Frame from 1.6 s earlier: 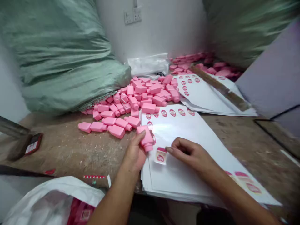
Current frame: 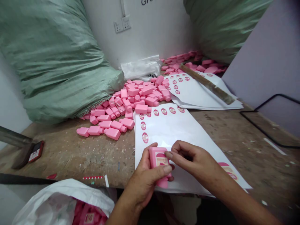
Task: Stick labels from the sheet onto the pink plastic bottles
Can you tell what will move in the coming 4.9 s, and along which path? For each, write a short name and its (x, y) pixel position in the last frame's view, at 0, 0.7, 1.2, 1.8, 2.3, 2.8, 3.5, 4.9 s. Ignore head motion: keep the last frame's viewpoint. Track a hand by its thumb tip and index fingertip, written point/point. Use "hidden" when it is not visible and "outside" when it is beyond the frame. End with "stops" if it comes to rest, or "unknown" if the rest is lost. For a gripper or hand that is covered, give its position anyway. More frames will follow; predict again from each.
pink plastic bottle: (159, 165) (166, 173) (88, 217) hidden hidden hidden hidden hidden
pink plastic bottle: (112, 134) (112, 134) (112, 134) (113, 134) (171, 153) (177, 152) (171, 151) (200, 175)
black pen-like tool: hidden (190, 157) (204, 149) (211, 156) (216, 162) (214, 170) (209, 169) hidden
pink and cream label: (162, 162) (168, 172) outside hidden hidden hidden hidden hidden
left hand: (172, 167)/(158, 145) (174, 181)/(160, 147) outside/(99, 184) (111, 138)/(115, 129) (171, 149)/(170, 144) (183, 154)/(178, 145) (167, 143)/(170, 141) (192, 158)/(194, 150)
right hand: (166, 152)/(174, 160) (172, 155)/(174, 147) (186, 145)/(188, 142) (233, 152)/(232, 154) (208, 160)/(204, 163) (202, 164)/(202, 167) (198, 163)/(203, 168) (207, 158)/(220, 174)

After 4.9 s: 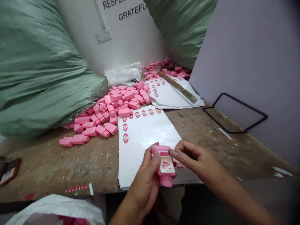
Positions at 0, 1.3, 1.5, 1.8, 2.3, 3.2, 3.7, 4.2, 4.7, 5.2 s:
pink plastic bottle: (102, 131) (103, 132) (99, 132) (97, 135) (159, 149) (157, 149) (158, 149) (158, 150) (156, 148) (166, 155)
black pen-like tool: hidden hidden hidden (195, 150) (190, 162) (188, 161) (190, 160) (190, 159) (185, 160) hidden
pink and cream label: (176, 163) (176, 163) (176, 163) (176, 163) (176, 163) (176, 163) (176, 163) (176, 163) (175, 163) (189, 166)
left hand: (158, 151)/(162, 145) (100, 136)/(104, 127) (103, 131)/(103, 131) (105, 136)/(94, 126) (166, 145)/(160, 138) (160, 144)/(157, 139) (161, 144)/(157, 139) (161, 145)/(158, 139) (158, 144)/(156, 139) (163, 141)/(165, 138)

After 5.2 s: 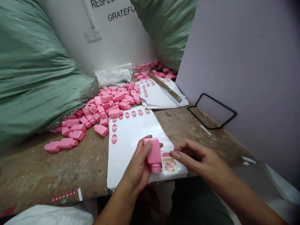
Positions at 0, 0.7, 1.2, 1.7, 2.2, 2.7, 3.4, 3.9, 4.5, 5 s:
pink plastic bottle: (153, 154) (158, 163) (157, 164) (159, 171) hidden hidden hidden hidden hidden hidden
pink plastic bottle: (101, 130) (101, 130) (101, 130) (101, 130) (101, 130) (102, 131) (158, 152) stops
black pen-like tool: hidden hidden (179, 157) (176, 152) (189, 141) (178, 152) (185, 157) stops
pink and cream label: (168, 162) (160, 162) (159, 161) (160, 168) hidden hidden hidden hidden hidden hidden
left hand: (150, 140)/(152, 138) (141, 142)/(157, 143) (169, 165)/(162, 150) (177, 182)/(163, 153) unknown
right hand: (171, 152)/(177, 158) (164, 151)/(169, 157) (169, 149)/(167, 150) (161, 153)/(161, 153) (181, 141)/(179, 138) (171, 153)/(168, 148) (178, 154)/(176, 155) stops

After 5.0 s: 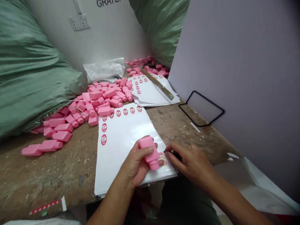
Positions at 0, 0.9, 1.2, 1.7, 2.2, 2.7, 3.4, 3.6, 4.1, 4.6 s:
pink plastic bottle: (149, 152) (149, 152) (145, 151) (149, 152) (137, 178) (145, 188) (146, 176) (145, 175) (145, 174) (142, 174)
black pen-like tool: (176, 154) (174, 154) (175, 154) (177, 157) (179, 160) (182, 163) (171, 170) (169, 169) (165, 167) (164, 167)
pink and cream label: (163, 160) (163, 160) (162, 160) (172, 160) (163, 164) (159, 168) (154, 178) (152, 176) (149, 172) (149, 174)
left hand: (155, 148)/(150, 138) (155, 148)/(150, 138) (146, 144)/(145, 137) (151, 144)/(149, 138) (156, 195)/(149, 158) (159, 220)/(153, 162) (130, 154)/(144, 151) (127, 153)/(142, 149) (128, 155)/(140, 148) (139, 162)/(141, 150)
right hand: (168, 152)/(167, 155) (165, 152)/(167, 154) (163, 152)/(171, 159) (179, 150)/(185, 161) (168, 152)/(177, 162) (166, 162)/(165, 160) (156, 172)/(155, 176) (153, 171)/(151, 169) (150, 167)/(148, 167) (149, 171)/(149, 169)

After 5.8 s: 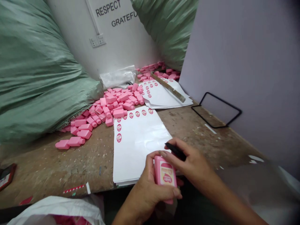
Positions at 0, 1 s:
black pen-like tool: (176, 151) (183, 140)
left hand: (182, 193)/(163, 154) (140, 182)/(137, 161)
right hand: (161, 152)/(166, 152) (174, 140)/(173, 140)

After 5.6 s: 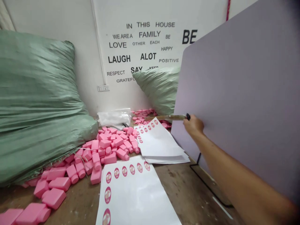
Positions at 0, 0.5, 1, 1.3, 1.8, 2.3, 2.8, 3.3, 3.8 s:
black pen-like tool: (187, 117) (180, 124) (197, 196) outside outside outside outside stops
flat wooden stick: (168, 117) (164, 122) (161, 138) stops
right hand: (182, 119)/(186, 119) (175, 125)/(178, 127) (185, 195)/(182, 189) outside outside outside outside outside outside

